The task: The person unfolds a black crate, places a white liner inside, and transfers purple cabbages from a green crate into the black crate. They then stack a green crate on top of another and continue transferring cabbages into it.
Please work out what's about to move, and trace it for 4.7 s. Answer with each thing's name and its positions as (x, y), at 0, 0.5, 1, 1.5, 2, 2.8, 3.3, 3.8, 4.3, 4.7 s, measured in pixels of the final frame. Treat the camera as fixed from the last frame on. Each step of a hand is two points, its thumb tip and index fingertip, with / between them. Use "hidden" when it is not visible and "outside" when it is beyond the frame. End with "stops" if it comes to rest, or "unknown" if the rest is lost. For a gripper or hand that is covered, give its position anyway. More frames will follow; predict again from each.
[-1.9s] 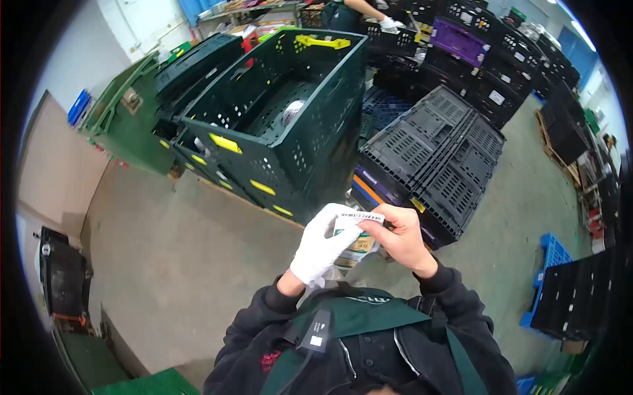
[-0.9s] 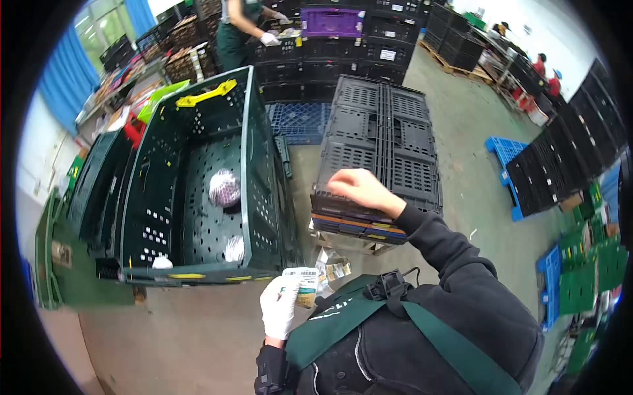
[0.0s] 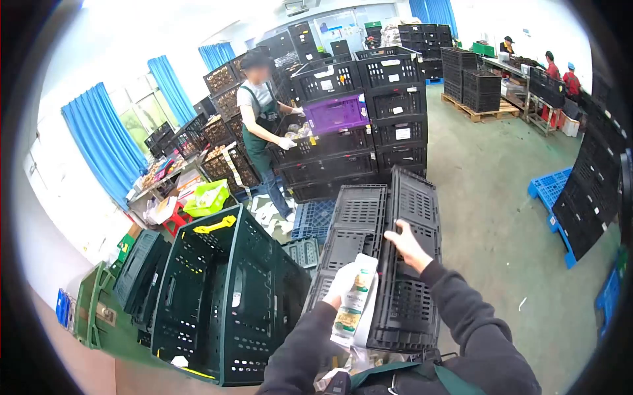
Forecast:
strip of printed labels: (356, 296) (363, 296) (361, 288) (291, 265) (304, 263) (309, 261) (307, 263) (280, 287) (243, 358) (222, 331)
black folding crate: (384, 259) (398, 262) (394, 264) (378, 266) (377, 256) (375, 235) (373, 234) (371, 240) (209, 168) (209, 168)
left hand: (359, 265)/(365, 266) (379, 255)/(374, 259) (370, 242)/(375, 245) (305, 227)/(313, 229) (312, 237)/(308, 238) (315, 238)/(312, 239) (315, 236)/(314, 238) (275, 263)/(281, 257) (232, 348)/(235, 344) (220, 339)/(223, 335)
right hand: (386, 233)/(396, 220) (444, 217)/(452, 202) (441, 216)/(449, 199) (446, 226)/(450, 218) (396, 240)/(398, 227) (401, 158)/(403, 138) (355, 279)/(370, 270) (349, 277)/(363, 269) (294, 253)/(296, 251) unknown

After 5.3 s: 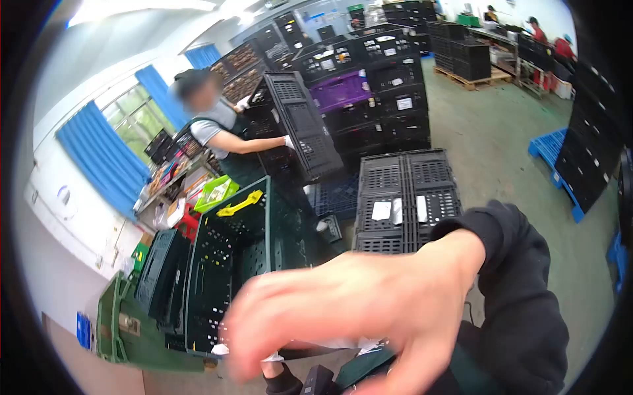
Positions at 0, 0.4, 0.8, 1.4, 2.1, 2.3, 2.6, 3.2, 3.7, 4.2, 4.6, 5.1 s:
strip of printed labels: (277, 311) (282, 318) (283, 317) (284, 318) (283, 316) (286, 317) (337, 312) (359, 318) (354, 325) (388, 278) (400, 251) (397, 250)
black folding crate: (408, 205) (408, 205) (408, 205) (408, 205) (408, 205) (408, 205) (408, 205) (408, 205) (408, 205) (406, 219) (416, 205) (430, 216)
left hand: (263, 306)/(268, 302) (269, 311)/(271, 309) (270, 312)/(272, 310) (270, 312)/(272, 310) (270, 313)/(272, 311) (272, 313)/(274, 311) (323, 310)/(323, 305) (351, 315)/(353, 315) (349, 322)/(350, 322) (383, 270)/(383, 264) (404, 214)/(406, 211) (407, 205)/(410, 201)
right hand: outside/(251, 363) (424, 262)/(429, 261) (413, 296)/(410, 283) (413, 296)/(409, 284) (413, 295)/(409, 284) (413, 295)/(408, 283) (410, 286)/(408, 275) (354, 302)/(356, 304) (367, 283)/(367, 270) (411, 225)/(417, 214) (406, 217)/(406, 210) (449, 188)/(456, 170)

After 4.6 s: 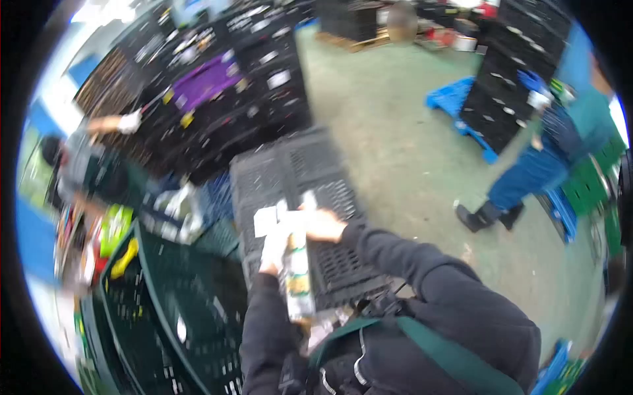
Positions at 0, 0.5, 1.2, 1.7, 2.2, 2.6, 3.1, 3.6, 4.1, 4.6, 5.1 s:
strip of printed labels: (298, 272) (294, 271) (217, 254) (223, 276) (221, 277) (203, 264) (206, 287) (197, 290) (221, 290) (234, 289) (241, 292)
black folding crate: (302, 212) (319, 224) (301, 230) (301, 222) (300, 224) (287, 256) (287, 269) (287, 269) (296, 227) (293, 229) (280, 224)
left hand: (289, 228)/(292, 222) (290, 217)/(294, 210) (214, 232)/(214, 231) (221, 261)/(218, 263) (220, 262)/(218, 263) (191, 257)/(197, 250) (189, 275)/(193, 273) (182, 286)/(187, 285) (205, 289)/(200, 281) (224, 289)/(220, 286) (230, 290)/(228, 290)
right hand: (294, 229)/(293, 217) (338, 187)/(344, 160) (348, 177)/(352, 173) (308, 250)/(301, 234) (316, 240)/(309, 225) (333, 318)/(322, 307) (282, 301)/(270, 275) (276, 265)/(274, 254) (291, 190)/(289, 190) (283, 173)/(283, 180) (264, 83)/(268, 93)

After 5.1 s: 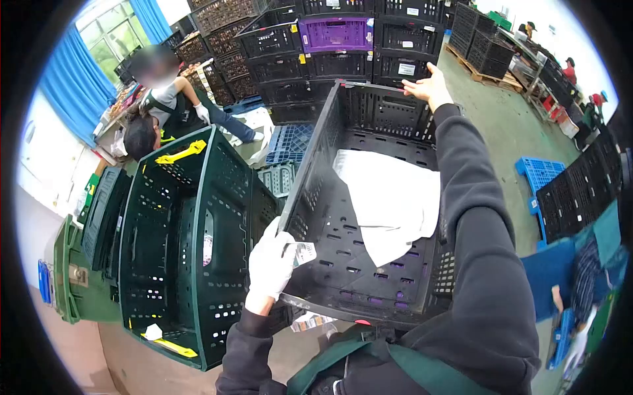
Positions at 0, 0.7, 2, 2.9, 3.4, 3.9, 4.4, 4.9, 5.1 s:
strip of printed labels: (304, 254) (303, 253) (302, 252) (301, 252) (261, 251) outside outside outside (190, 388)
black folding crate: (371, 207) (390, 212) (387, 203) (387, 228) (378, 230) stops
white liner sheet: (390, 202) (390, 202) (390, 202) (385, 204) (370, 199) (496, 196) (435, 289) hidden hidden
left hand: (293, 246)/(291, 244) (293, 246)/(290, 246) (292, 246)/(289, 247) (293, 244)/(286, 246) (248, 252)/(233, 235) outside outside outside/(198, 394) (177, 383)/(178, 381)
right hand: (416, 70)/(411, 80) (331, 173)/(320, 155) (417, 188)/(397, 185) (390, 215)/(388, 193) (397, 191)/(386, 185) (502, 221)/(503, 213) (426, 302)/(427, 297) (296, 379)/(291, 372) (188, 365)/(182, 351)

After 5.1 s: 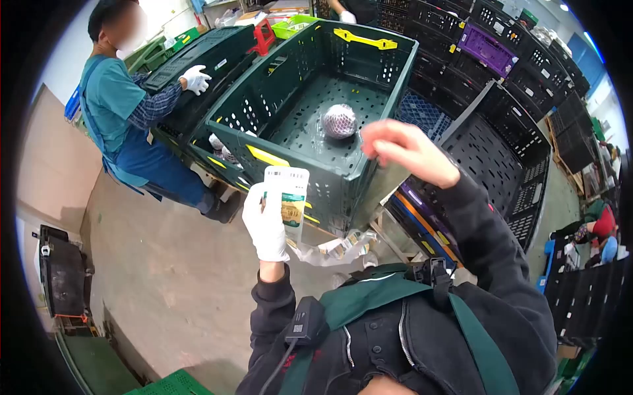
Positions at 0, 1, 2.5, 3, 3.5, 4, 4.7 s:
strip of printed labels: (289, 204) (318, 149) (303, 155) (309, 152) (312, 147) (303, 155) (296, 147)
purple cabbage in white foam net: (339, 121) (343, 123) (452, 159) stops
purple cabbage in white foam net: hidden hidden (332, 170) (332, 170) (342, 115) (355, 45) (466, 143)
left hand: (274, 191)/(275, 190) (307, 147)/(304, 137) (289, 141)/(285, 133) (294, 142)/(292, 136) (301, 139)/(299, 133) (290, 142)/(290, 138) (283, 130)/(284, 125)
right hand: (377, 150)/(366, 139) (334, 127)/(333, 114) (458, 159)/(457, 148) (328, 161)/(300, 153) (329, 180)/(309, 180) (373, 48)/(357, 40) (470, 145)/(467, 145)

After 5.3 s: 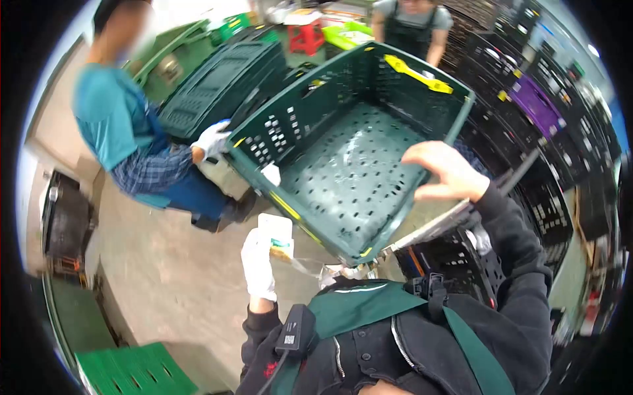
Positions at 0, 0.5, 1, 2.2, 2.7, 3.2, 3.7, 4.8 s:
strip of printed labels: (278, 242) (266, 251) (269, 253) (272, 200) hidden hidden hidden hidden
dark green crate with yellow latches: (348, 153) (354, 152) (352, 149) (361, 165) (344, 142) (317, 149) (316, 156) (322, 167)
left hand: (262, 236)/(269, 232) (257, 248)/(259, 246) (262, 251)/(264, 252) (261, 184)/(266, 191) (251, 200)/(252, 190) (220, 202)/(215, 197) (215, 198)/(215, 182) (213, 170)/(221, 169)
right hand: (421, 194)/(414, 160) (327, 242)/(334, 220) (342, 220)/(353, 203) (380, 253)/(378, 235) (321, 228)/(330, 214) (238, 243)/(240, 231) (422, 92)/(430, 88) (424, 102)/(424, 108)

